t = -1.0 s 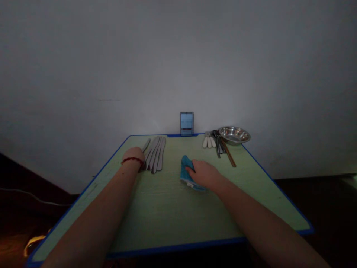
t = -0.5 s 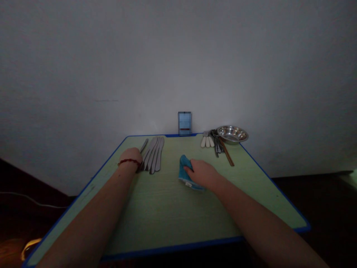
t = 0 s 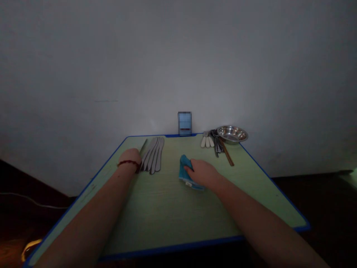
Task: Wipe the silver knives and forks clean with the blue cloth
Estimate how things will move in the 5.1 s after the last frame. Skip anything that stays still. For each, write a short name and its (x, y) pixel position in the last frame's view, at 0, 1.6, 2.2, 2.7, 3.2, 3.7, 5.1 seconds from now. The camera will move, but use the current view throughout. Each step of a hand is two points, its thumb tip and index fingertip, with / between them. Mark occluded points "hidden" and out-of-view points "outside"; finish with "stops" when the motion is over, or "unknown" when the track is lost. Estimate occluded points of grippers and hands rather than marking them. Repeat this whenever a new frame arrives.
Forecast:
silver table knife: (140, 153) hidden (168, 154) (168, 155) (173, 156) (177, 156) (179, 157)
blue cloth: (188, 173) (192, 162) (196, 157) (196, 149) (201, 146) (198, 142) (189, 148)
right hand: (186, 167)/(191, 169) (191, 152)/(190, 157) (197, 149)/(192, 153) (197, 143)/(193, 144) (201, 143)/(200, 143) (201, 148)/(197, 135) (191, 156)/(182, 148)

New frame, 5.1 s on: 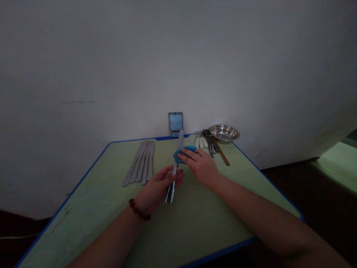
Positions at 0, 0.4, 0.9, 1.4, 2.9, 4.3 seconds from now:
silver table knife: (175, 166) (176, 166) (176, 167) (177, 168) (180, 171) (182, 172)
blue cloth: (185, 154) (186, 153) (187, 151) (189, 150) (194, 147) (198, 143)
left hand: (178, 175)/(178, 166) (179, 176)/(179, 167) (179, 177)/(179, 169) (179, 178)/(180, 169) (182, 181)/(182, 172) (184, 184)/(184, 175)
right hand: (188, 163)/(178, 155) (190, 161)/(179, 152) (191, 159)/(180, 151) (192, 158)/(182, 150) (197, 153)/(188, 145) (202, 150)/(193, 141)

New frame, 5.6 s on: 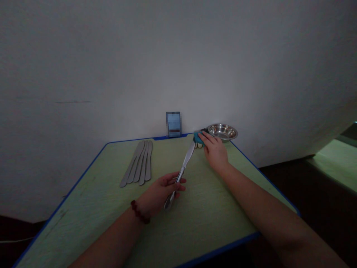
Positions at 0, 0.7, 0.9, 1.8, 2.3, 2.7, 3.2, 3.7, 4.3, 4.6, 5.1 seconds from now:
silver table knife: (182, 170) (179, 168) (177, 168) (180, 168) (181, 170) (182, 170) (183, 170) (183, 170) (175, 169) stops
blue cloth: (201, 138) (186, 148) (185, 151) (189, 148) (193, 144) (195, 143) (199, 141) (203, 139) (203, 139) (202, 139) (197, 142)
left hand: (182, 184)/(184, 175) (181, 179)/(182, 171) (182, 179)/(181, 170) (182, 179)/(182, 171) (183, 182)/(183, 173) (183, 183)/(183, 174) (184, 184)/(183, 176) (183, 184)/(184, 176) (181, 178)/(180, 172) (180, 176)/(179, 168) (180, 174)/(182, 170)
right hand: (206, 145)/(199, 134) (192, 156)/(180, 150) (189, 160)/(178, 154) (193, 157)/(181, 151) (197, 152)/(186, 146) (199, 150)/(189, 143) (203, 146)/(193, 138) (209, 144)/(199, 135) (209, 145)/(200, 135) (208, 146)/(198, 136) (202, 148)/(192, 138)

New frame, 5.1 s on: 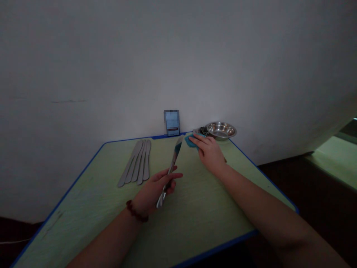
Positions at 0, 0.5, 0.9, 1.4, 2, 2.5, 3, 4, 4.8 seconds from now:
silver table knife: (170, 170) (170, 169) (171, 168) (173, 169) (175, 171) (175, 171) (176, 172) (178, 173) (179, 174)
blue cloth: (195, 141) (184, 149) (180, 155) (183, 151) (185, 148) (187, 146) (189, 145) (195, 141) (197, 140)
left hand: (177, 174)/(180, 170) (175, 173)/(178, 168) (176, 174)/(178, 169) (178, 176)/(181, 170) (179, 178)/(182, 172) (180, 179)/(183, 173) (181, 179)/(184, 174) (183, 181)/(186, 177) (183, 183)/(186, 177)
right hand: (200, 147)/(189, 138) (190, 156)/(178, 149) (183, 164)/(172, 157) (187, 159)/(176, 152) (191, 156)/(178, 149) (193, 154)/(180, 147) (195, 152)/(183, 144) (198, 147)/(189, 139) (202, 146)/(192, 136)

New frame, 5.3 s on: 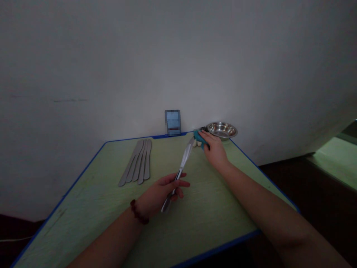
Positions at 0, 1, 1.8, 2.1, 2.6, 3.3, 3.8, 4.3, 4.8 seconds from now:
blue cloth: (201, 139) (182, 150) (184, 150) (185, 149) (189, 145) (193, 142) (196, 140) (198, 138) (200, 137)
left hand: (183, 181)/(186, 176) (180, 175)/(182, 169) (181, 175)/(183, 169) (182, 176)/(183, 170) (184, 179)/(185, 173) (185, 180)/(186, 174) stops
right hand: (206, 144)/(198, 132) (185, 162)/(174, 157) (186, 161)/(176, 155) (187, 159)/(178, 153) (193, 154)/(182, 148) (196, 150)/(185, 143) (199, 148)/(189, 140) (201, 146)/(191, 138) (205, 144)/(195, 134)

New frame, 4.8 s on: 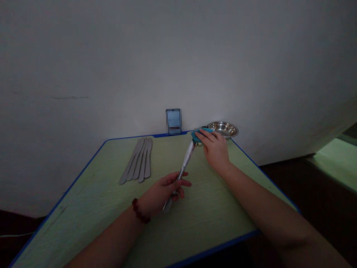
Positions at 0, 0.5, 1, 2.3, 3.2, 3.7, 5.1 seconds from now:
silver table knife: (182, 170) (182, 170) (180, 163) (179, 162) (181, 164) (183, 164) (186, 166)
blue cloth: (201, 136) (201, 137) (200, 145) (186, 156) (183, 160) (185, 157) (191, 153)
left hand: (186, 181)/(188, 175) (184, 180)/(187, 173) (179, 174)/(185, 168) (181, 174)/(180, 175) (185, 177)/(179, 179) (186, 179)/(181, 180) (186, 182)/(181, 184)
right hand: (205, 143)/(196, 133) (208, 142)/(199, 129) (202, 142)/(204, 129) (192, 146)/(188, 145) (180, 159)/(180, 159) (184, 154)/(184, 156) (190, 147)/(190, 149)

